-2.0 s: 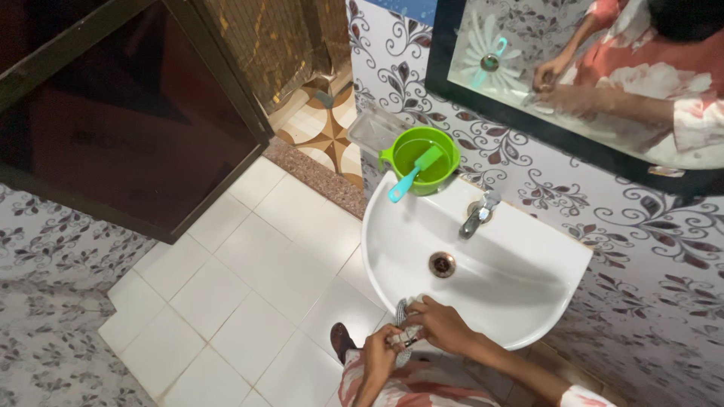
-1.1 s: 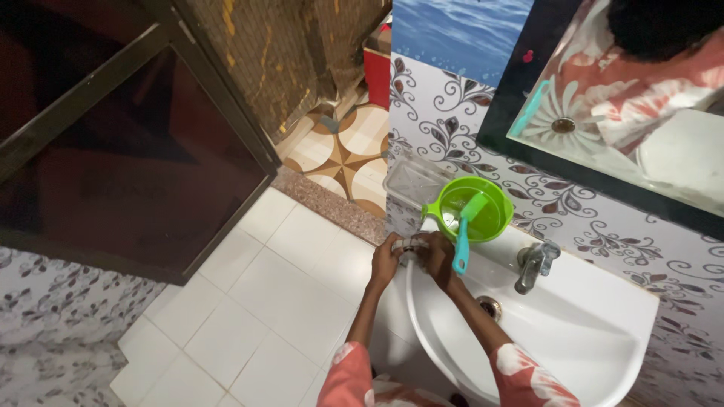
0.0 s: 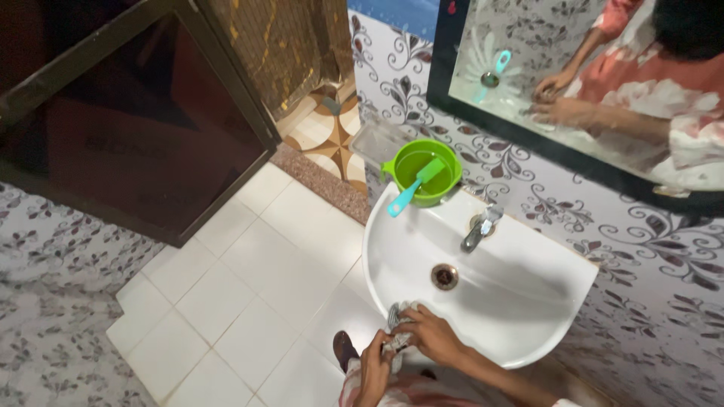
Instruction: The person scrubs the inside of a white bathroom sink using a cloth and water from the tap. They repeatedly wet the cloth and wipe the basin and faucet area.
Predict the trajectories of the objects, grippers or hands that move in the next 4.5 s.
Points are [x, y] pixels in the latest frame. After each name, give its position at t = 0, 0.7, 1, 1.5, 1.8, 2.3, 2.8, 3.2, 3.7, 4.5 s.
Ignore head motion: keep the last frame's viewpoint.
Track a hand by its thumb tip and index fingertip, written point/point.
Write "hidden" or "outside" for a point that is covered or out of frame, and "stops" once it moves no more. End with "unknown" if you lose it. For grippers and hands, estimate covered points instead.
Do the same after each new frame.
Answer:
grey patterned cloth: [398, 328] [363, 242] [362, 223] [379, 202] [383, 197] [375, 188] [380, 239] [392, 252] [396, 262] [501, 301]
left hand: [392, 349]/[387, 334] [358, 249]/[356, 240] [360, 228]/[361, 217] [373, 205]/[376, 195] [377, 206]/[380, 195] [366, 190]/[376, 183] [383, 223]/[386, 228] [394, 242]/[394, 247] [402, 256]/[402, 253] [425, 258]/[452, 252]
right hand: [412, 340]/[393, 330] [368, 242]/[368, 230] [368, 221]/[370, 207] [386, 202]/[387, 190] [387, 197]/[388, 182] [375, 184]/[380, 172] [381, 241]/[390, 239] [390, 256]/[394, 255] [395, 263]/[397, 266] [481, 305]/[494, 311]

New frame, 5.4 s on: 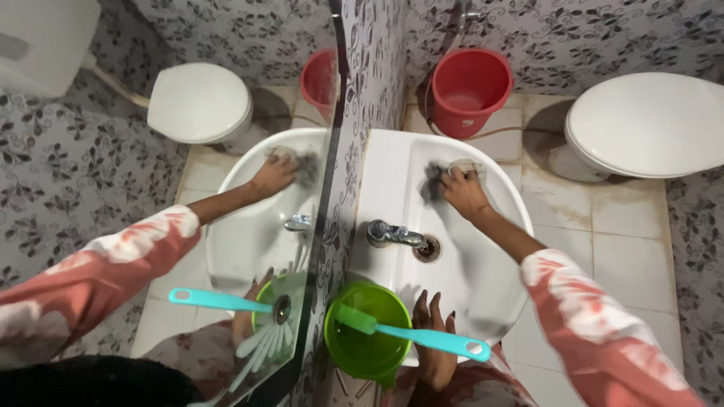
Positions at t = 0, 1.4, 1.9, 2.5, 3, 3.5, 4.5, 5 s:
grey patterned cloth: [441, 180] [482, 245] [459, 253] [432, 262] [439, 168] [492, 278] [436, 173] [480, 280]
left hand: [445, 314]/[434, 291] [438, 318]/[433, 302] [443, 317]/[439, 303] [438, 311]/[434, 299] [466, 300]/[453, 296] [453, 296]/[445, 293] [450, 305]/[436, 306] [449, 307]/[437, 305]
right hand: [454, 203]/[445, 191] [482, 256]/[484, 248] [435, 311]/[432, 304] [443, 279]/[436, 264] [458, 187]/[447, 184] [498, 263]/[478, 268] [453, 193]/[438, 187] [494, 271]/[474, 266]

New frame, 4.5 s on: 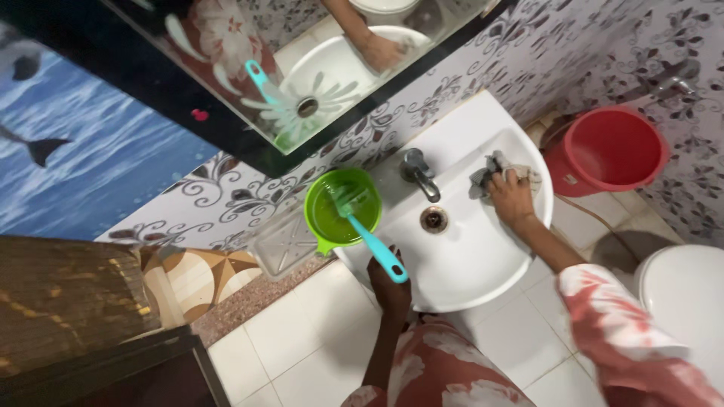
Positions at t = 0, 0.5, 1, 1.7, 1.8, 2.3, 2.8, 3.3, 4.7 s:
grey patterned cloth: [498, 176] [440, 277] [417, 249] [445, 206] [408, 228] [482, 205] [420, 274] [402, 245] [416, 245]
right hand: [493, 204]/[487, 188] [456, 280]/[447, 265] [418, 266]/[412, 260] [437, 213]/[430, 198] [411, 237]/[401, 221] [488, 221]/[475, 215] [420, 278]/[405, 264] [407, 272]/[398, 262] [414, 263]/[410, 246]

